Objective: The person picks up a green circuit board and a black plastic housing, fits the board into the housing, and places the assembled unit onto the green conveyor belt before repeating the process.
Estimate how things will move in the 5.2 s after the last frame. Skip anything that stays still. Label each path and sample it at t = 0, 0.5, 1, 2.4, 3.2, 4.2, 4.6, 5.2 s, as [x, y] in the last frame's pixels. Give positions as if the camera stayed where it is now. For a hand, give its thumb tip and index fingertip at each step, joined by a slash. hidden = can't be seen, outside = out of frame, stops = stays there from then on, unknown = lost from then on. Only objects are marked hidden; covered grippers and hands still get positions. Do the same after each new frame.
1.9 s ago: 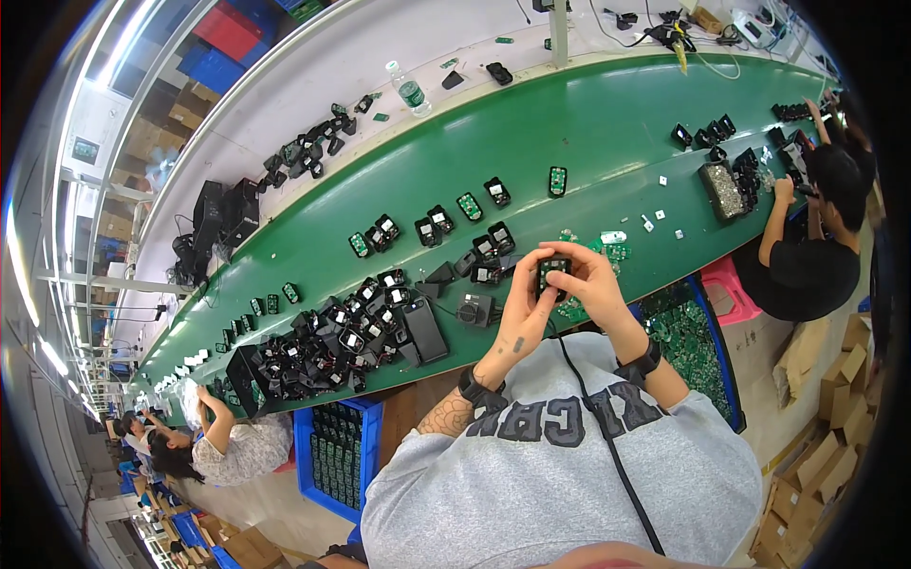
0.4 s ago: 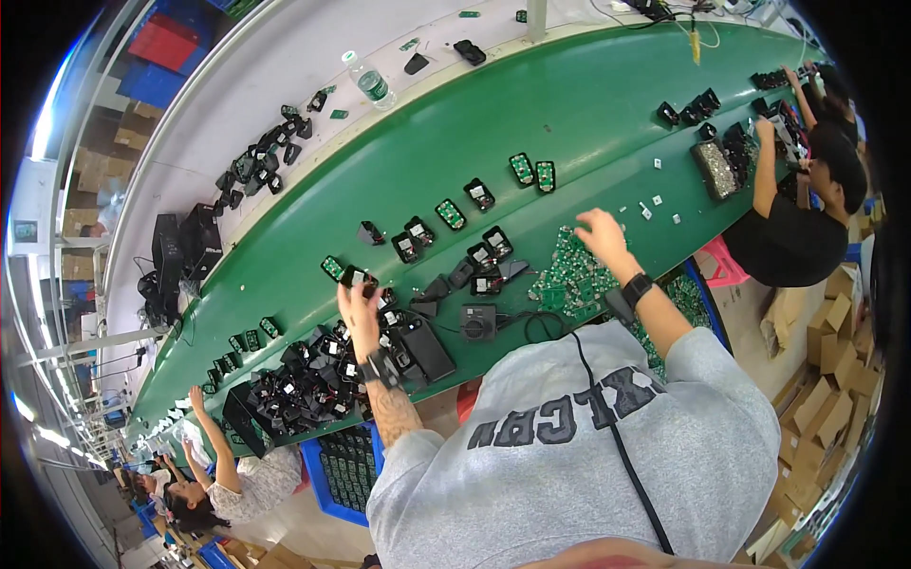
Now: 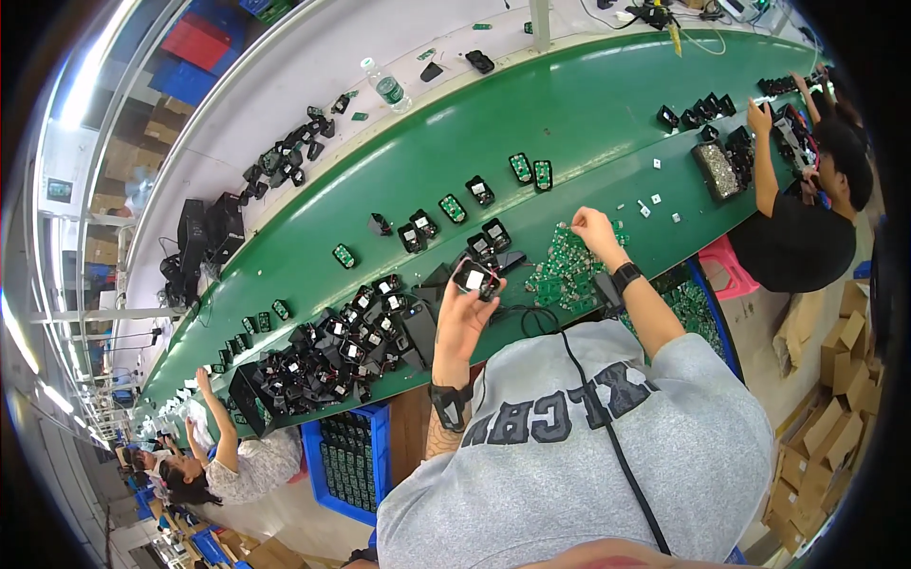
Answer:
black plastic housing: [475, 277] [504, 271] [511, 277] [519, 278] [515, 272] [525, 271] [527, 275] [530, 281]
green circuit board: [572, 229] [538, 264] [535, 269] [527, 271] [522, 269] [535, 266] [532, 267] [528, 268]
left hand: [474, 293]/[466, 261] [522, 291]/[493, 249] [532, 294]/[508, 252] [535, 284]/[511, 253] [528, 278]/[505, 247] [536, 276]/[527, 248] [540, 279]/[537, 252] [544, 288]/[540, 256]
right hand: [573, 230]/[574, 220] [558, 265]/[556, 262] [548, 272]/[548, 265] [547, 272]/[547, 263] [547, 279]/[548, 272] [546, 275]/[548, 269] [548, 276]/[550, 274] [550, 282]/[558, 275]

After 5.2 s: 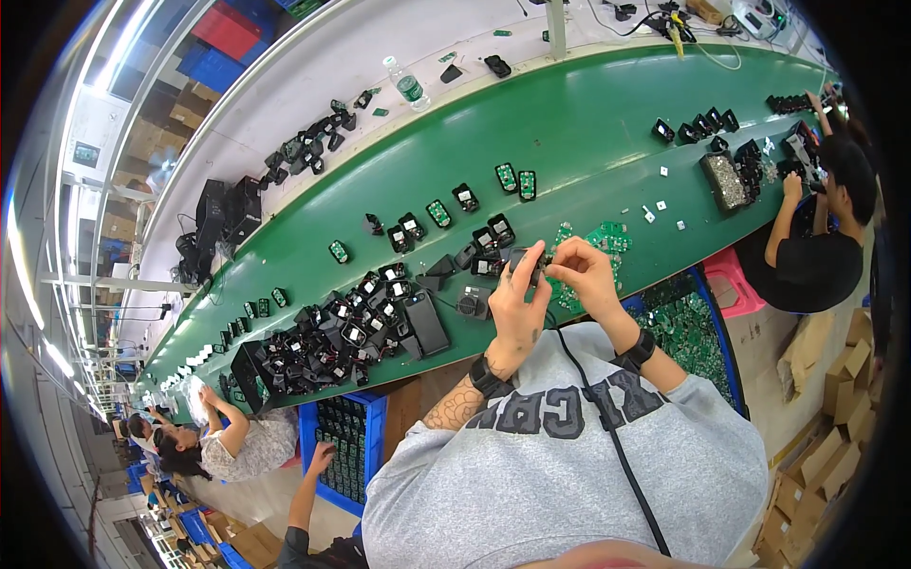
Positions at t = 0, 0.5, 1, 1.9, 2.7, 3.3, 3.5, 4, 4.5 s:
black plastic housing: [524, 265] [515, 256] [522, 257] [533, 263] [547, 265] [559, 265] stops
green circuit board: [526, 258] [523, 258] [537, 271] [552, 271] [550, 265] [559, 265] stops
left hand: [540, 276]/[536, 243] [525, 267]/[508, 237] [527, 278]/[522, 239] [534, 282]/[531, 240] [546, 285]/[535, 236] [567, 286]/[555, 234] [568, 288]/[559, 234] [567, 281]/[558, 233] [548, 291]/[551, 227]
right hand: [548, 273]/[555, 266] [560, 290]/[557, 266] [560, 293]/[551, 264] [561, 295]/[556, 253] [556, 299]/[544, 276] [568, 273]/[560, 239] [561, 264]/[552, 238] [568, 263]/[560, 234] [573, 291]/[560, 263]

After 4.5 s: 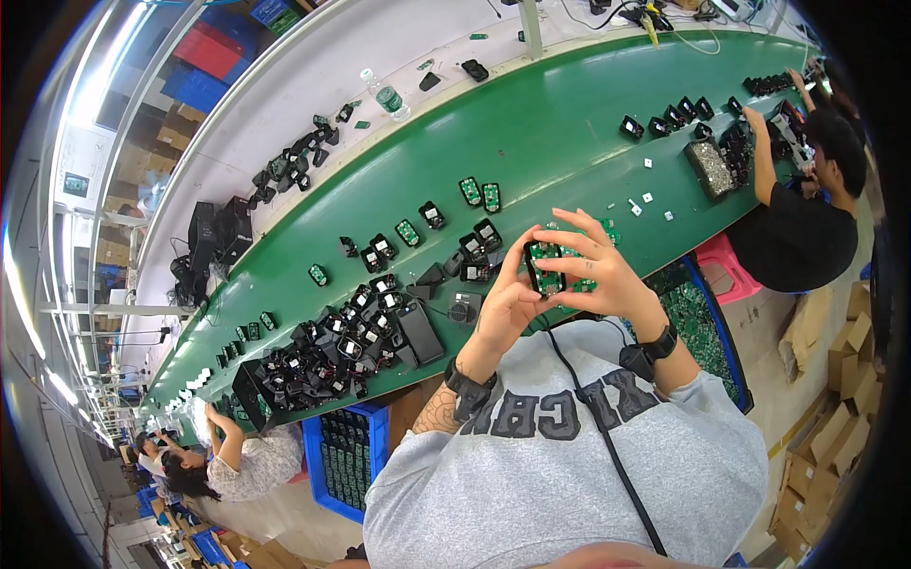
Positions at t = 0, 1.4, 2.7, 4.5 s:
black plastic housing: [545, 266] [519, 264] [517, 174] [517, 174]
green circuit board: [547, 266] [519, 264] [517, 174] [517, 174]
black plastic housing: [347, 246] [347, 246] [321, 272] [496, 254]
left hand: [534, 293]/[534, 229] [515, 266]/[508, 236] [343, 266]/[332, 255] [526, 280]/[503, 245]
right hand: [561, 292]/[545, 265] [509, 260]/[505, 240] [555, 176]/[557, 170] [536, 269]/[534, 267]

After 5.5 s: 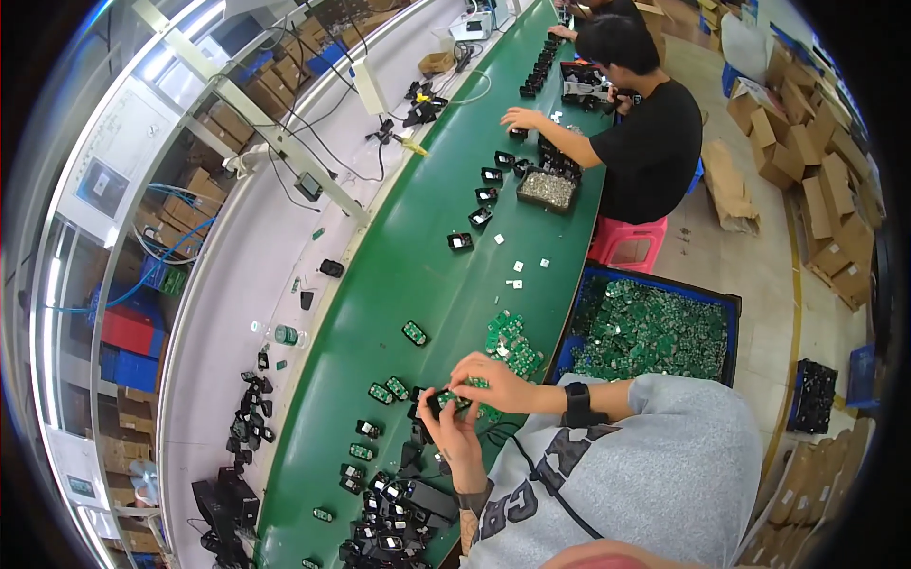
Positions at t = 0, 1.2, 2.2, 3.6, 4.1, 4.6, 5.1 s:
black plastic housing: [440, 404] [451, 394] [444, 396] [465, 393] [466, 392] [470, 383] [476, 382]
green circuit board: [450, 398] [462, 381] [454, 393] [472, 392] [467, 390] [470, 382] [476, 382]
left hand: [449, 402]/[428, 389] [462, 392]/[452, 381] [451, 396]/[428, 383] [471, 401]/[452, 376] [473, 401]/[448, 375] [481, 396]/[453, 367] [485, 396]/[455, 367]
right hand: [460, 395]/[455, 388] [468, 388]/[471, 384] [466, 381]/[467, 379] [486, 410]/[472, 393] [487, 410]/[474, 395] [467, 388]/[452, 370] [471, 386]/[457, 373]

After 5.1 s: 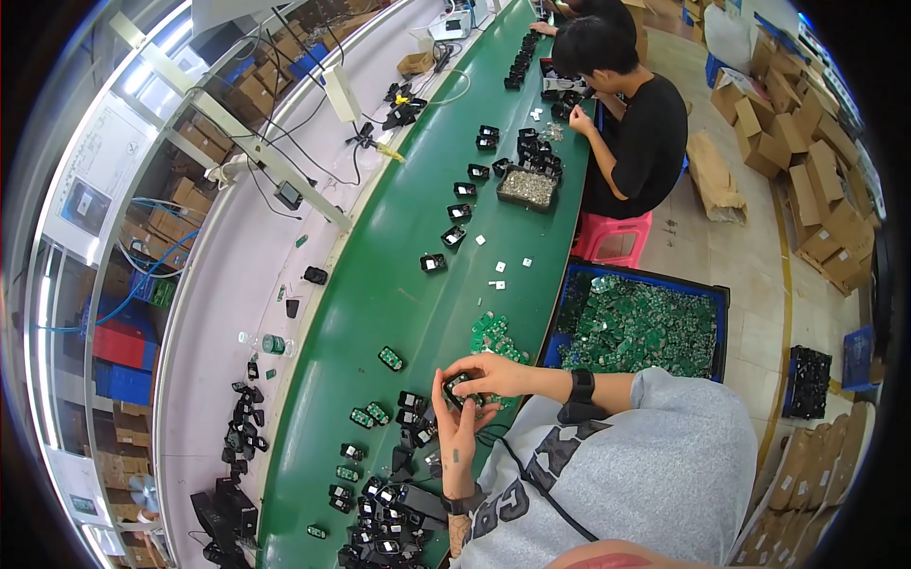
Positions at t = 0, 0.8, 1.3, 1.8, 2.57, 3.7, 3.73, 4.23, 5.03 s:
black plastic housing: [460, 388] [458, 385] [456, 380] [445, 394] [445, 403] [441, 396] [439, 393] [416, 326] [403, 340]
green circuit board: [460, 388] [456, 384] [456, 378] [447, 393] [447, 401] [441, 396] [439, 393] [416, 326] [403, 340]
pair of black plastic housings: [340, 498] [340, 498] [340, 498] [340, 498] [340, 498] [340, 498] [340, 498] [336, 511] [337, 464]
black plastic housing: [352, 452] [352, 452] [352, 452] [352, 452] [352, 452] [352, 452] [352, 452] [352, 452] [273, 469]
left hand: [469, 401]/[438, 374] [468, 393]/[439, 370] [469, 393]/[438, 368] [456, 411]/[429, 375] [468, 411]/[432, 378] [455, 403]/[427, 380] [455, 399]/[428, 377] [337, 502]/[327, 506] [356, 452]/[332, 452]
right hand: [455, 392]/[441, 379] [457, 387]/[440, 371] [455, 379]/[438, 363] [474, 404]/[450, 389] [482, 403]/[455, 397] [448, 388]/[436, 375] [446, 384]/[435, 372] [425, 315]/[419, 304] [448, 305]/[444, 299]

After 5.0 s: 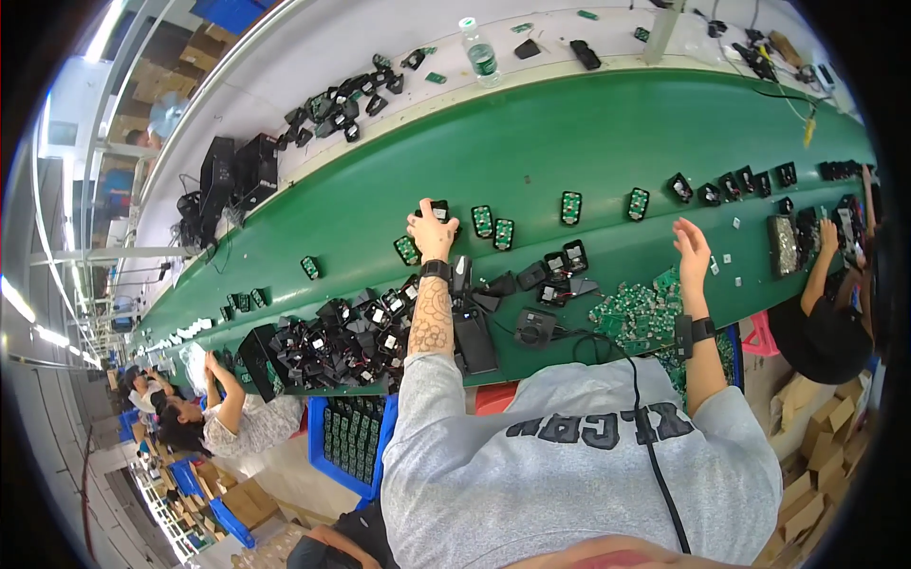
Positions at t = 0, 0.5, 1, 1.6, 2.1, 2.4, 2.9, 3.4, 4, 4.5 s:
pair of black plastic housings: [427, 218] [535, 239] hidden hidden hidden hidden hidden hidden hidden hidden
black plastic housing: [440, 213] [542, 238] [621, 254] [602, 302] [623, 313] [639, 322] [630, 315] [655, 327] [651, 314] [644, 319]
green circuit board: hidden hidden hidden [671, 270] [672, 308] [676, 336] [653, 322] [654, 324] [654, 314] [648, 329]
left hand: [456, 224]/[433, 202] [549, 254]/[542, 222] [625, 270]/[625, 242] [607, 313]/[605, 275] [636, 327]/[633, 284] [650, 336]/[649, 291] [638, 324]/[644, 292] [646, 339]/[677, 317] [654, 330]/[660, 294] [657, 328]/[652, 290]
right hand: [684, 232]/[683, 221] [694, 284]/[693, 275] [693, 280]/[694, 271] [672, 274]/[677, 263] [684, 301]/[674, 295] [679, 336]/[671, 326] [663, 319]/[655, 309] [650, 323]/[647, 317] [662, 317]/[657, 313] [655, 347]/[660, 331]

